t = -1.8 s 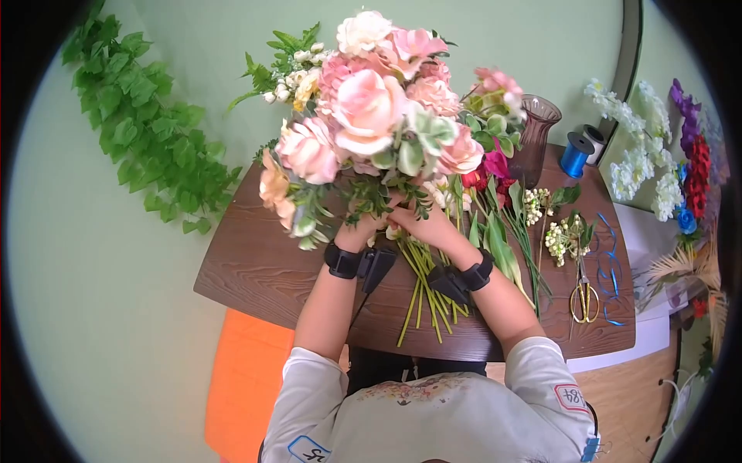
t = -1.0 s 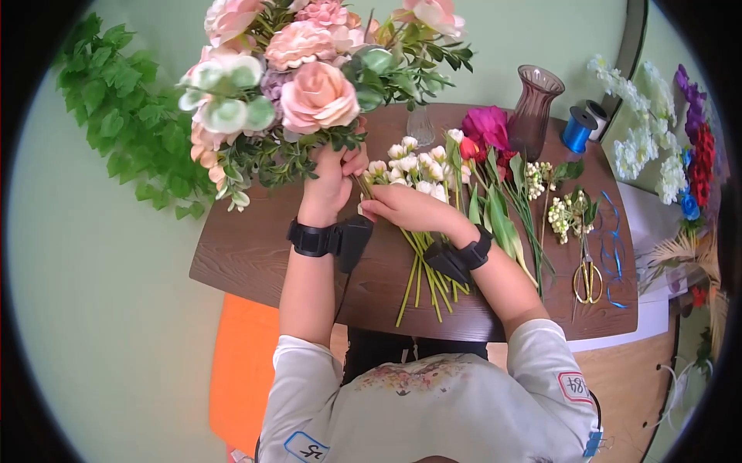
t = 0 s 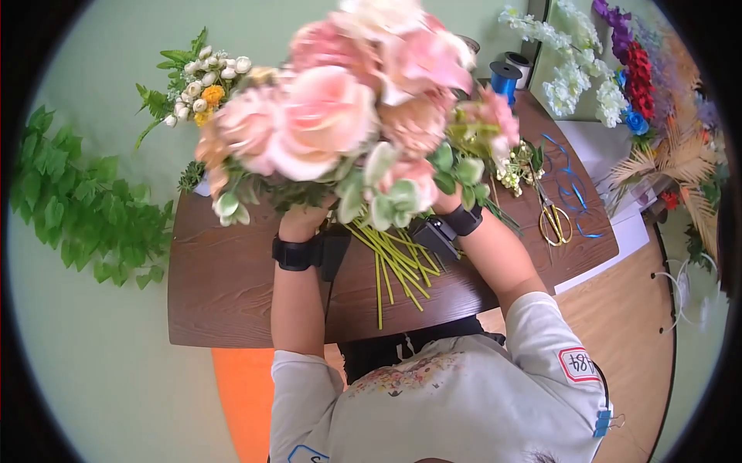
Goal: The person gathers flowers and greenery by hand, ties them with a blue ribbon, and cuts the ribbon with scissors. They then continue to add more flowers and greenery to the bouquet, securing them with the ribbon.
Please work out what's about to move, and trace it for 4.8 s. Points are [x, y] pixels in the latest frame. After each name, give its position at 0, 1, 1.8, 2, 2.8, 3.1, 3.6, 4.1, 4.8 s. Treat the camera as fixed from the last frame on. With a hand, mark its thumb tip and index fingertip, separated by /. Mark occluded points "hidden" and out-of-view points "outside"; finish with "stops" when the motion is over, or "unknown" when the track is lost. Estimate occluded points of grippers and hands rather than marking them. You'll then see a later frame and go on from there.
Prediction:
peach and yellow rose bouquet: [342, 127] [300, 116] [285, 106] [282, 97] [321, 111] [258, 141] [184, 149] [199, 157] [219, 138]
purple and blush flower bunch: [400, 139] hidden hidden hidden [318, 72] [275, 109] [213, 112] [233, 116] [254, 124]
pink and white flower bunch: [359, 75] [245, 62] [241, 48] [251, 38] [334, 26] [255, 63] [167, 77] [179, 79] [215, 67]
left hand: [315, 186]/[315, 162] [312, 181]/[331, 168] [326, 170]/[317, 155] [323, 166]/[317, 152] [315, 185]/[308, 163] [295, 180]/[288, 163] [253, 164]/[258, 151] [262, 169]/[262, 150] [277, 180]/[280, 161]
right hand: [391, 158]/[385, 148] [334, 168]/[321, 155] [309, 165]/[311, 158] [307, 159]/[310, 146] [314, 167]/[302, 152] [297, 174]/[289, 162] [279, 189]/[290, 175] [282, 212]/[293, 192] [278, 208]/[272, 164]

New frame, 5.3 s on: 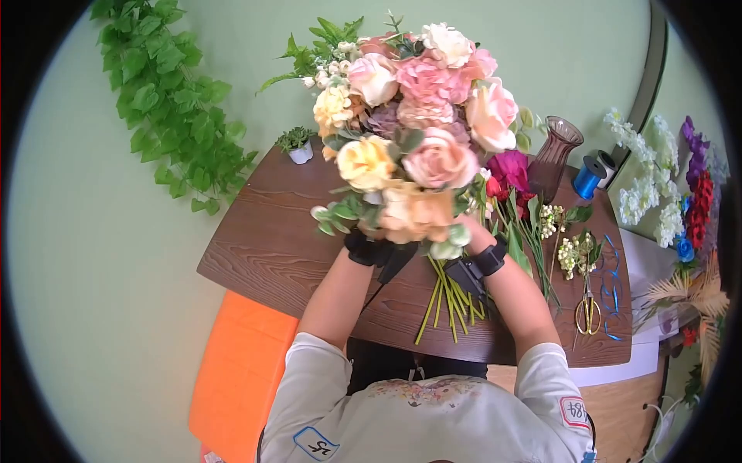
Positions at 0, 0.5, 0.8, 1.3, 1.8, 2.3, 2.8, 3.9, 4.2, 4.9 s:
peach and yellow rose bouquet: [406, 150] [423, 127] [418, 140] [408, 129] [366, 110] [348, 109] [332, 109] [287, 123] [298, 117] [296, 133]
purple and blush flower bunch: [412, 122] hidden hidden hidden [383, 116] [393, 93] [378, 81] [511, 134] [493, 104] [505, 81]
pink and white flower bunch: [435, 81] [407, 63] [408, 81] [385, 77] [378, 58] [389, 35] [372, 36] [303, 85] [320, 61] [323, 70]
left hand: [416, 191]/[410, 168] [426, 190]/[421, 167] [396, 187]/[396, 171] [428, 184]/[423, 164] [409, 159]/[408, 151] [410, 168]/[405, 154] [405, 167]/[401, 154] [341, 156]/[343, 146] [348, 160]/[346, 152] [345, 168]/[343, 161]
right hand: [418, 207]/[408, 198] [412, 194]/[414, 177] [410, 193]/[413, 176] [409, 187]/[413, 173] [407, 175]/[413, 168] [417, 166]/[422, 161] [409, 187]/[413, 160] [476, 160]/[471, 152] [476, 155]/[470, 146] [471, 135]/[469, 132]

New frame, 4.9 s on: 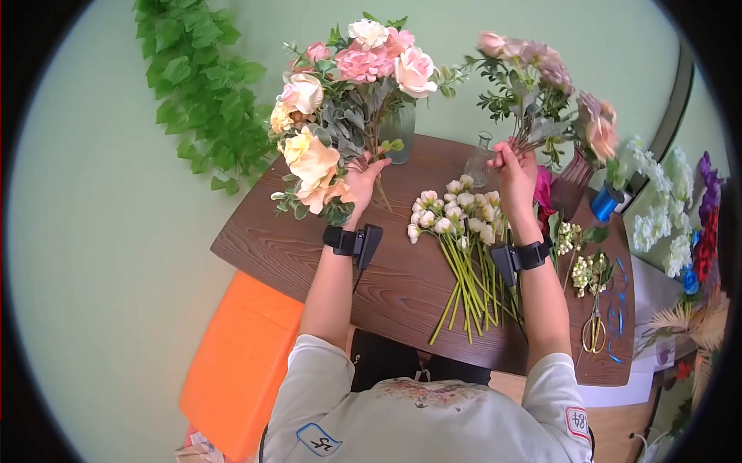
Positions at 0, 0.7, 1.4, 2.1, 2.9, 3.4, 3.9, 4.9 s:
peach and yellow rose bouquet: [336, 122] [352, 137] [404, 184] [401, 179] [339, 153] [353, 155] [357, 152] [361, 155]
purple and blush flower bunch: [545, 98] [545, 114] [474, 74] [470, 77] [548, 70] [524, 80] [516, 96] [515, 93]
pink and white flower bunch: [371, 64] [374, 67] [469, 126] [461, 129] [535, 113] [507, 146] [493, 144] [497, 146]
left hand: [382, 163]/[381, 156] [356, 179]/[368, 158] [427, 174]/[423, 171] [424, 163]/[424, 159] [390, 147]/[387, 141] [392, 153]/[386, 147] [387, 156]/[386, 154] [393, 159]/[390, 154]
right hand: [508, 146]/[507, 142] [480, 151]/[481, 143] [442, 160]/[438, 153] [472, 156]/[461, 147] [513, 140]/[502, 132] [529, 156]/[501, 155] [514, 174]/[480, 175] [519, 164]/[487, 167]

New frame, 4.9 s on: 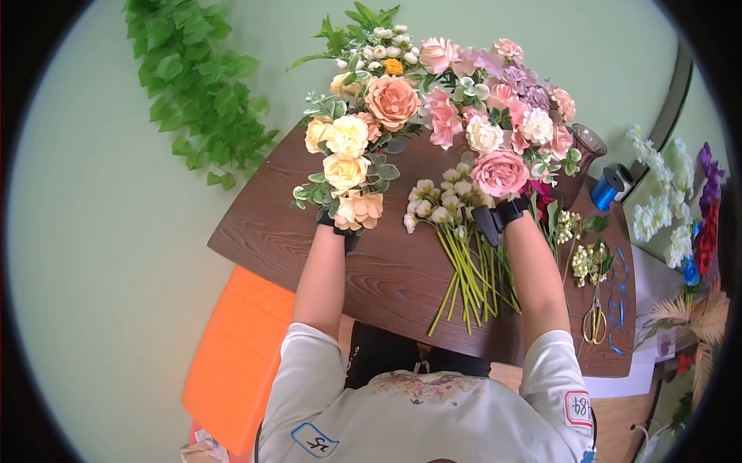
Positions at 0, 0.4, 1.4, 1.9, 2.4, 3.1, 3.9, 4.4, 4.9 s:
peach and yellow rose bouquet: [354, 145] [360, 144] [355, 142] [354, 145] [352, 147] [351, 147] [369, 156] [328, 132] [380, 128]
purple and blush flower bunch: [510, 79] [504, 71] [510, 87] [531, 98] [502, 106] [505, 105] [554, 107] [553, 103] [514, 116]
pink and white flower bunch: [493, 133] [482, 121] [466, 94] [430, 104] [382, 120] [375, 123] [426, 160] [374, 204] [374, 204]
left hand: [386, 148]/[383, 143] [413, 160]/[407, 148] [420, 155]/[414, 149] unknown
right hand: [516, 151]/[483, 154] [479, 173]/[453, 160] [437, 141]/[431, 139] [475, 134]/[471, 125] [464, 140]/[457, 144] [459, 142]/[460, 140] [487, 131]/[490, 126] [481, 139]/[483, 136] unknown

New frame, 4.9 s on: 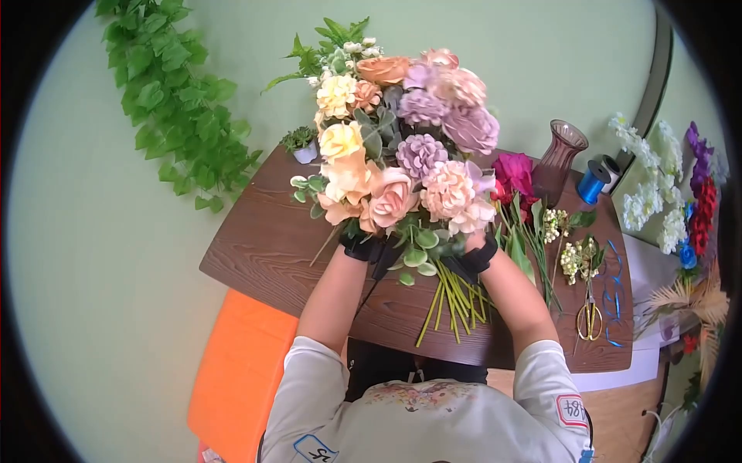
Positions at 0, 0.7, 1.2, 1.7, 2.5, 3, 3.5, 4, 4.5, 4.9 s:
peach and yellow rose bouquet: [354, 145] [405, 165] [409, 173] [414, 186] [397, 184] [380, 187] [477, 87] [516, 124] [516, 161] [515, 177]
purple and blush flower bunch: [486, 120] [442, 142] [447, 150] [443, 159] [421, 155] [398, 151] [439, 116] [474, 88] [503, 112] [519, 122]
pink and white flower bunch: [327, 237] [327, 237] [327, 237] [327, 237] [327, 237] [327, 237] [327, 237] [354, 185] [378, 179] [367, 177]
left hand: [381, 182]/[379, 172] [390, 192]/[407, 180] [420, 205]/[430, 191] [406, 214]/[425, 200] [384, 211]/[404, 197] [393, 210]/[405, 189] [356, 210]/[347, 190] [354, 216]/[345, 202] [345, 226]/[336, 215] [335, 227]/[329, 222]

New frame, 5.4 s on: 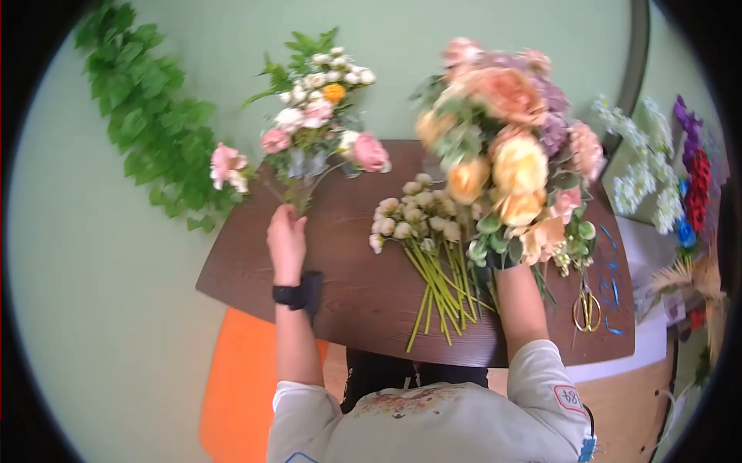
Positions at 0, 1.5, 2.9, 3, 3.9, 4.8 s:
peach and yellow rose bouquet: [510, 145] [487, 129] [463, 137] [426, 148] [366, 153] [397, 152]
purple and blush flower bunch: [545, 110] [532, 120] [465, 119] [459, 119] [392, 125] [434, 125]
pink and white flower bunch: [301, 156] [302, 153] [314, 188] stops
left hand: [302, 220]/[292, 213] [318, 216]/[312, 211] [438, 211]/[430, 176] [432, 202]/[428, 176] [360, 188]/[375, 174] [374, 163]/[384, 152]
right hand: [486, 178]/[488, 172] [466, 185]/[468, 171] [467, 169]/[464, 162] [438, 187]/[437, 177] [403, 211]/[400, 208] [488, 211]/[487, 197]

